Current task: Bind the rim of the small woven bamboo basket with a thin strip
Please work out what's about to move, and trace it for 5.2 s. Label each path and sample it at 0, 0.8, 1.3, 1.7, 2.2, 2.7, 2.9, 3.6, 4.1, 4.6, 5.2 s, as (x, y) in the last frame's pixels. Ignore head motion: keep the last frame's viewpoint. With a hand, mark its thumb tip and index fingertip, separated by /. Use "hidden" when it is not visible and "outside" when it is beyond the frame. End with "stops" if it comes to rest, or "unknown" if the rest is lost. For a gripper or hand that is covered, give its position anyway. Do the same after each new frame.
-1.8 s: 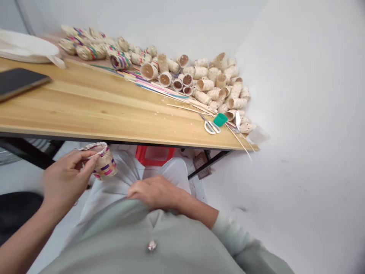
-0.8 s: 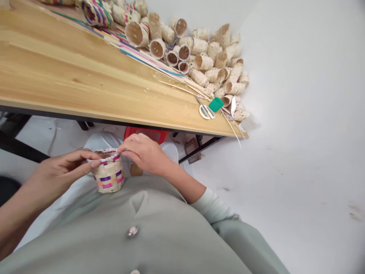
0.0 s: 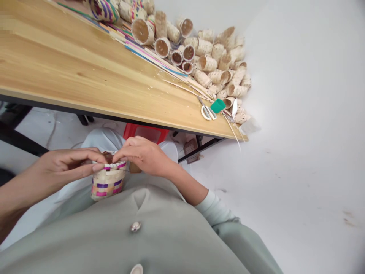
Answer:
small woven bamboo basket with pink and purple bands: (108, 178) (111, 179) (110, 175) (64, 141) (104, 171) (106, 174) (106, 176) (107, 174) (106, 174) (108, 175) (109, 176)
left hand: (102, 167)/(104, 168) (106, 167)/(107, 170) (110, 148)/(103, 151) (55, 133)/(59, 135) (100, 153)/(98, 153) (103, 157)/(98, 155) (102, 156)/(100, 155) (110, 156)/(106, 159) (106, 159)/(104, 160) (111, 160)/(108, 162) (109, 160)/(108, 163)
right hand: (118, 156)/(112, 163) (116, 159)/(114, 160) (98, 157)/(95, 163) (164, 174)/(163, 179) (185, 159)/(181, 158) (107, 148)/(106, 150) (103, 154)/(101, 155) (115, 145)/(112, 150) (115, 149)/(110, 156) (114, 151)/(112, 158) (113, 155)/(111, 162)

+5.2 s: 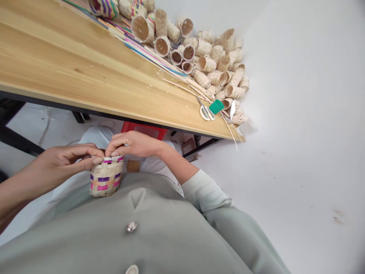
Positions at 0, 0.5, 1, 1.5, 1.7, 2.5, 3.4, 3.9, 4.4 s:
small woven bamboo basket with pink and purple bands: (106, 175) (105, 172) (88, 142) (59, 142) (95, 173) (97, 176) (98, 178) stops
left hand: (106, 159)/(105, 161) (108, 154)/(102, 158) (79, 133)/(79, 137) (48, 131)/(53, 135) (91, 151)/(87, 152) (95, 157)/(92, 158) (94, 162)/(94, 164) (99, 165)/(98, 167) (101, 162)/(99, 165)
right hand: (111, 154)/(109, 161) (101, 150)/(97, 150) unknown

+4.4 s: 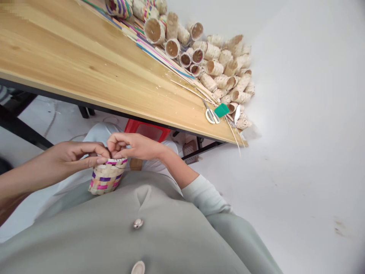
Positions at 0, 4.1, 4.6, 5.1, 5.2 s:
small woven bamboo basket with pink and purple bands: (107, 175) (97, 178) (100, 178) stops
needle with thin binding strand: hidden (96, 150) (120, 157) (123, 153) (122, 155)
left hand: (110, 159)/(106, 161) (89, 160)/(78, 170) (96, 156)/(84, 164) (97, 156)/(96, 159) (98, 156)/(96, 161)
right hand: (111, 156)/(111, 152) (98, 159)/(103, 160) (100, 158)/(97, 162) (105, 155)/(101, 158) (104, 155)/(101, 158)

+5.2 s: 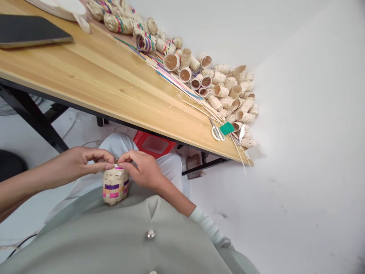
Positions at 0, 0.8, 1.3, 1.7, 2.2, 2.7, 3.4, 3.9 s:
needle with thin binding strand: (135, 165) (137, 160) (141, 157) (138, 157) hidden hidden hidden (141, 155)
left hand: (116, 165)/(112, 169) (116, 165)/(118, 164) (119, 160)/(110, 161) (122, 161)/(114, 161) (125, 162)/(118, 163) (122, 162)/(116, 164) (121, 165)/(119, 168) (121, 167)/(119, 169)
right hand: (120, 164)/(117, 166) (121, 161)/(121, 162) (123, 157)/(125, 157) (122, 158)/(124, 158) (132, 153)/(130, 157) (130, 155)/(125, 160) (127, 159)/(126, 166) (126, 163)/(126, 169)

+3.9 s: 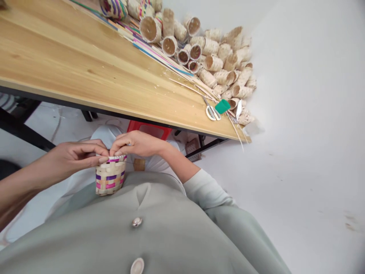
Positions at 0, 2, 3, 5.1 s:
small woven bamboo basket with pink and purple bands: (111, 174) (111, 124) (112, 157) hidden
left hand: (108, 159)/(107, 161) (102, 114)/(102, 122) (103, 139)/(96, 143) unknown
right hand: (112, 154)/(113, 160) (94, 168)/(99, 173) (148, 145)/(144, 137) unknown

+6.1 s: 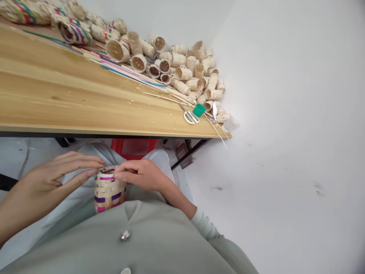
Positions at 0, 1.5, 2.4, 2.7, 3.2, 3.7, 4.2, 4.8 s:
small woven bamboo basket with pink and purple bands: (110, 190) (103, 192) (105, 194) stops
right hand: (112, 177)/(114, 181) (106, 186)/(106, 175) (108, 181)/(109, 182) (109, 181)/(110, 181) (109, 183)/(109, 181) (109, 179)/(107, 179) (110, 177)/(110, 179) (112, 177)/(110, 181)

